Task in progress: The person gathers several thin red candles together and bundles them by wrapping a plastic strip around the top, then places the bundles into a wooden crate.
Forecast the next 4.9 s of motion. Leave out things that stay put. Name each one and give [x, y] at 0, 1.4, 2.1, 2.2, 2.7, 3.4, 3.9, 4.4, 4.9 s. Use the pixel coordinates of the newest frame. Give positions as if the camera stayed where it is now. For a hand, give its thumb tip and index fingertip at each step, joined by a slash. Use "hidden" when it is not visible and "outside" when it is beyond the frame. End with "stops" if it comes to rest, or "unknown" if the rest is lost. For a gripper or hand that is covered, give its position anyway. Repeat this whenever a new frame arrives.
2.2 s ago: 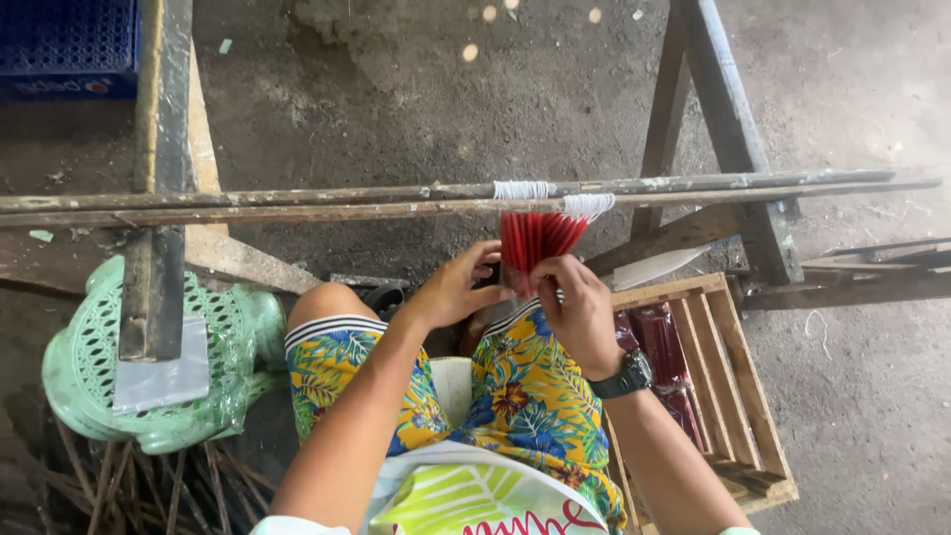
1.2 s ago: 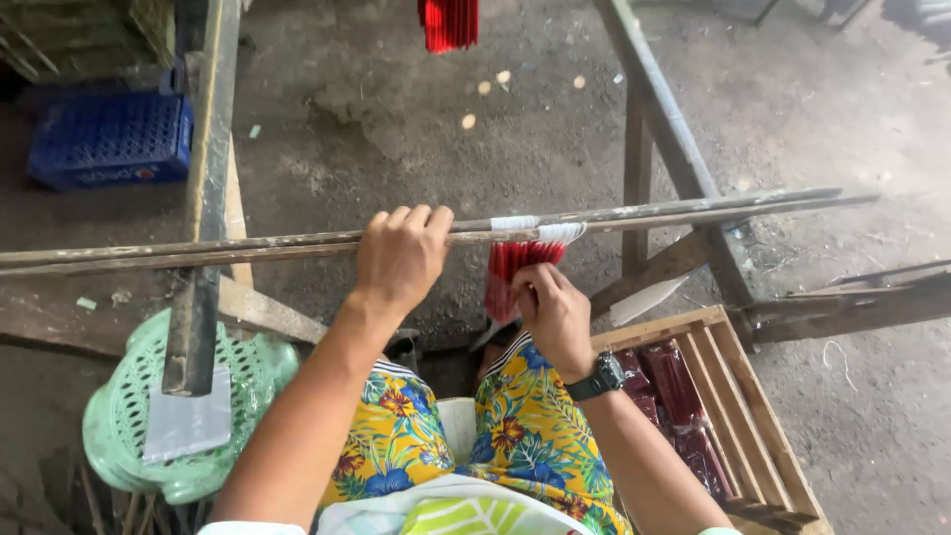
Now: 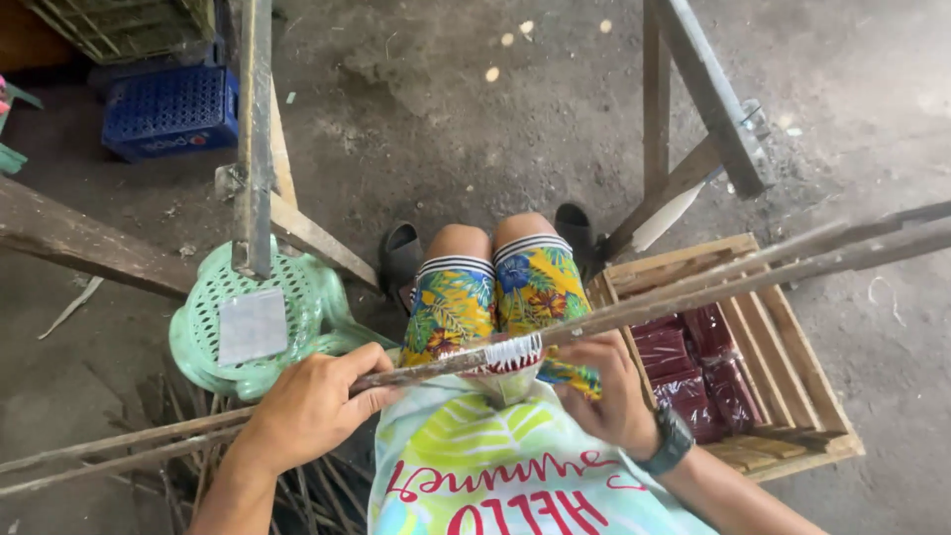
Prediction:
bundle of red candles in clear bag: [508, 369] [514, 365] [510, 351] [512, 350] [528, 338] stops
long thin wooden stick: [475, 354] [495, 338] [465, 337] [467, 338] [466, 325] [424, 340] [390, 344] [386, 367] [274, 388]
long thin wooden stick: [498, 357] [570, 350] [626, 293] [629, 293] [638, 259] [630, 249] [637, 263] [638, 260] [616, 293]
left hand: [401, 395]/[383, 381] [437, 370]/[418, 365] [466, 351]/[451, 343] [486, 347]/[472, 333] [464, 342]/[449, 327] [403, 360]/[388, 354] [380, 363]/[374, 347] [375, 386]/[387, 365] [216, 419]/[224, 400]
right hand: [563, 380]/[566, 351] [555, 330]/[502, 331] [515, 343]/[484, 314] [506, 350]/[489, 313] [536, 307]/[527, 290] [519, 317]/[509, 284] [539, 300]/[536, 288] [523, 313]/[519, 301] [544, 307]/[541, 295]

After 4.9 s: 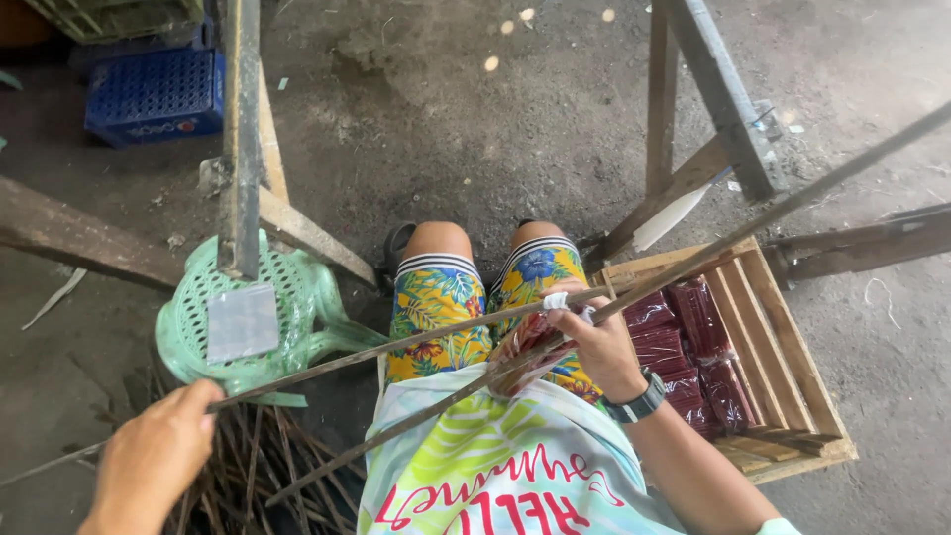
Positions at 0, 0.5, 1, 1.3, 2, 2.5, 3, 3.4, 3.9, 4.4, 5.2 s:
bundle of red candles in clear bag: [532, 345] [532, 343] [512, 345] [512, 345] [502, 355] [528, 324] [520, 324] [502, 329] [511, 328] [516, 330] [522, 333]
long thin wooden stick: [267, 389] outside hidden hidden hidden hidden hidden hidden hidden hidden hidden
long thin wooden stick: [624, 300] [571, 330] [570, 311] [603, 286] [409, 370] [331, 359] outside [114, 456] hidden hidden hidden
left hand: [207, 422]/[216, 402] outside [329, 390]/[319, 370] [454, 394]/[452, 380] [386, 387]/[374, 377] [212, 405]/[184, 395] outside outside [494, 336]/[491, 314] [509, 349]/[511, 354] [490, 304]/[486, 310]
right hand: [549, 312]/[545, 299] [565, 315]/[549, 310] [512, 318]/[509, 302] [527, 327]/[521, 294] [508, 358]/[495, 342] [559, 304]/[548, 290] [551, 300]/[549, 291] [544, 305]/[523, 298] [558, 294]/[517, 301] [540, 319]/[530, 287] [573, 361]/[533, 281]

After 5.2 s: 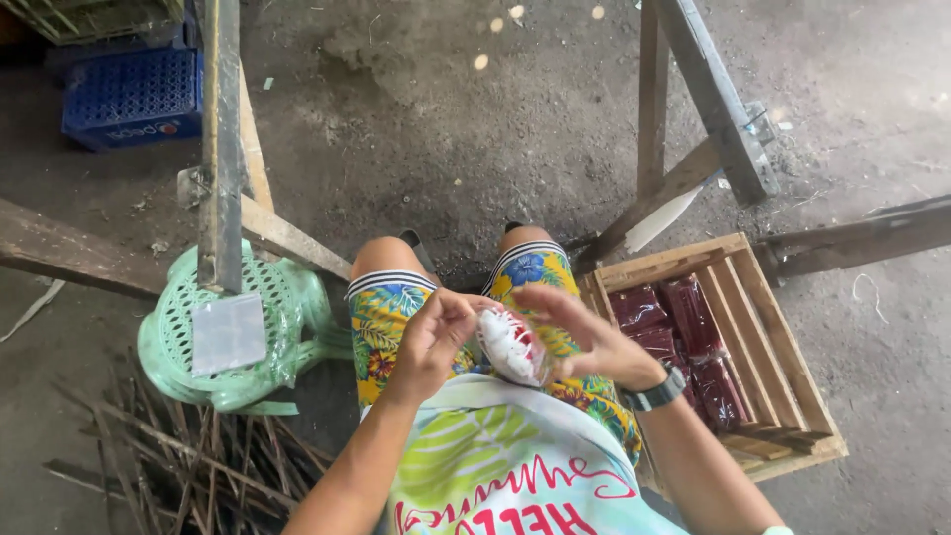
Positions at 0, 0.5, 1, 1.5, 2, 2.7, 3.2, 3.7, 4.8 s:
bundle of red candles in clear bag: [510, 346] [494, 327] [511, 323] [581, 312] [874, 327] [757, 407] [728, 398] [713, 412] hidden
left hand: [476, 317]/[472, 322] [460, 278]/[455, 288] [516, 307]/[499, 274] [586, 291]/[578, 287] [405, 237]/[396, 230] [425, 223]/[410, 225] [430, 223]/[412, 226] [428, 225]/[412, 228] outside
right hand: [561, 376]/[521, 290] [521, 324]/[501, 307] [512, 348]/[526, 344] [573, 323]/[560, 293] [887, 331]/[891, 321] [779, 411]/[774, 408] [742, 421]/[746, 390] [682, 439]/[678, 451] unknown

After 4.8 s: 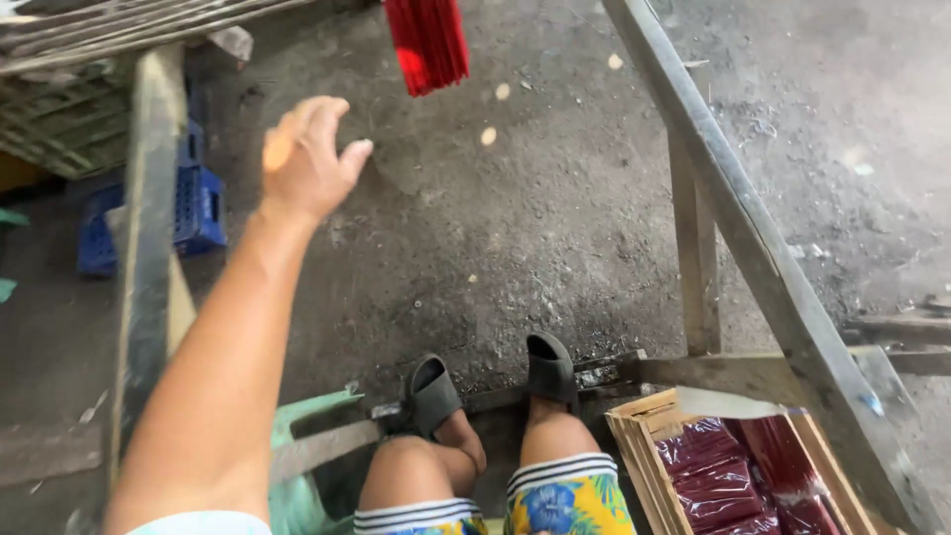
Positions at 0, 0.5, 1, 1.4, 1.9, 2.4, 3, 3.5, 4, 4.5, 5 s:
long slender wooden stick: hidden hidden [382, 85] [393, 303] [400, 533] [453, 427] [417, 478] [438, 487] outside stops
long thicker wooden stick: hidden hidden [388, 78] [421, 266] [446, 433] [466, 378] [439, 407] [456, 412] [459, 392] stops
bunch of red candles with white wicks: [428, 45] [428, 45] [436, 114] [473, 335] outside [531, 433] [491, 456] [502, 492] [500, 520] stops
bunch of red candles with white wicks: hidden hidden [401, 50] [501, 311] outside [552, 434] [524, 466] [541, 481] [537, 509] stops

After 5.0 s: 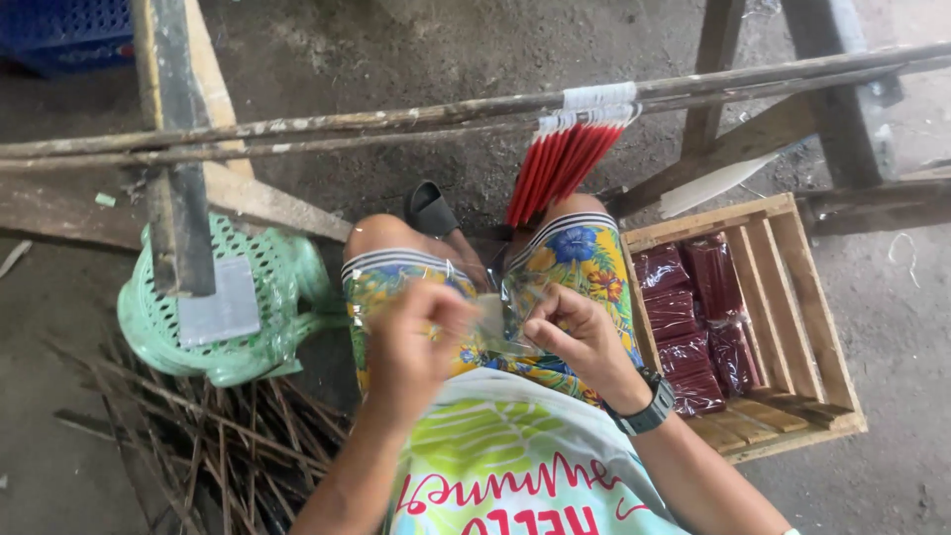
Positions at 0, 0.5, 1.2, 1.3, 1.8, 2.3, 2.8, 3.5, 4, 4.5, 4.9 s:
long slender wooden stick: [475, 129] [475, 129] [546, 117] [545, 121] [531, 107] [523, 135] [454, 139] stops
bunch of red candles with white wicks: [557, 168] [557, 168] [582, 155] [578, 165] [579, 126] [557, 163] [541, 221] [508, 230] [528, 200] [521, 202] [519, 208]
clear plastic bag: [487, 315] [509, 307] [550, 286] [587, 238] [610, 183] [620, 200] [633, 264] [536, 261] [515, 304] [516, 304] [516, 295]
left hand: [472, 306]/[462, 310] [501, 302]/[491, 319] [479, 143]/[489, 142] [458, 122]/[483, 128] [527, 115]/[532, 112] [589, 150]/[593, 107] [542, 230]/[587, 207] [540, 232]/[550, 197] [564, 189]/[562, 151] [554, 190]/[546, 152] [544, 199]/[531, 171]
right hand: [522, 327]/[531, 333] [535, 311]/[541, 305] [610, 260]/[605, 251] [664, 196]/[649, 192] [707, 131]/[669, 116] [674, 145]/[638, 133] [693, 242]/[676, 228] [556, 241]/[550, 219] [535, 257]/[537, 263] [548, 252]/[530, 251] [550, 268]/[546, 233]

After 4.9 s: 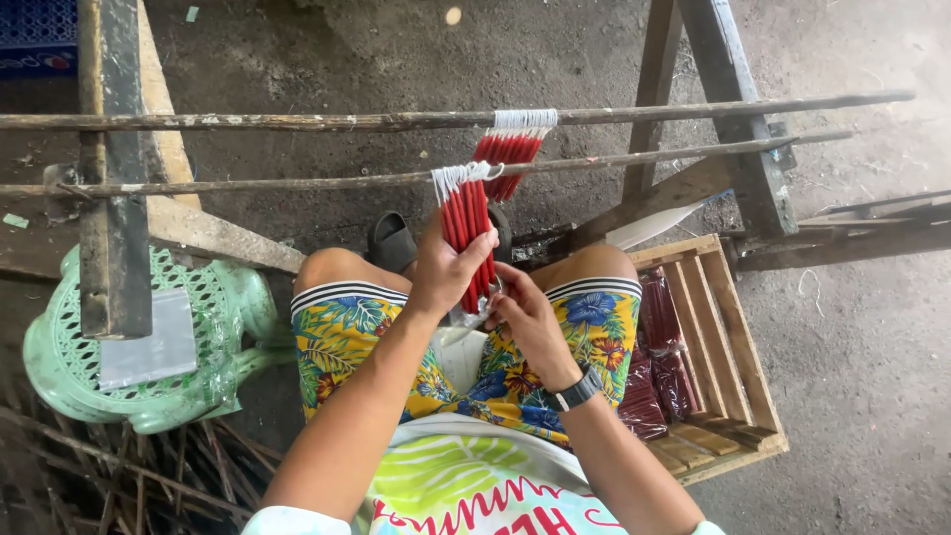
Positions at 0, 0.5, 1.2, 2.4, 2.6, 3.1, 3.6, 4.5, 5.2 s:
bunch of red candles with white wicks: [470, 241] [462, 241] [447, 244] [446, 242] [447, 242] [456, 221] [462, 215] [466, 228] [466, 220]
clear plastic bag: [467, 324] [459, 329] [444, 327] [436, 337] [436, 334] [440, 287] [457, 271] [470, 284] [475, 284]
left hand: [493, 233]/[481, 207] [486, 235]/[476, 220] [424, 298]/[420, 277] [401, 324]/[403, 322] [406, 325]/[403, 322] [425, 262]/[421, 257] [446, 241]/[445, 216] [456, 267]/[468, 252] [466, 267]/[467, 252]
right hand: [499, 299]/[495, 265] [489, 290]/[489, 249] [454, 284]/[434, 258] [457, 296]/[459, 287] [454, 296]/[459, 290] [472, 259]/[463, 234] [491, 245]/[477, 229] [500, 228]/[493, 224] [476, 275]/[482, 261]

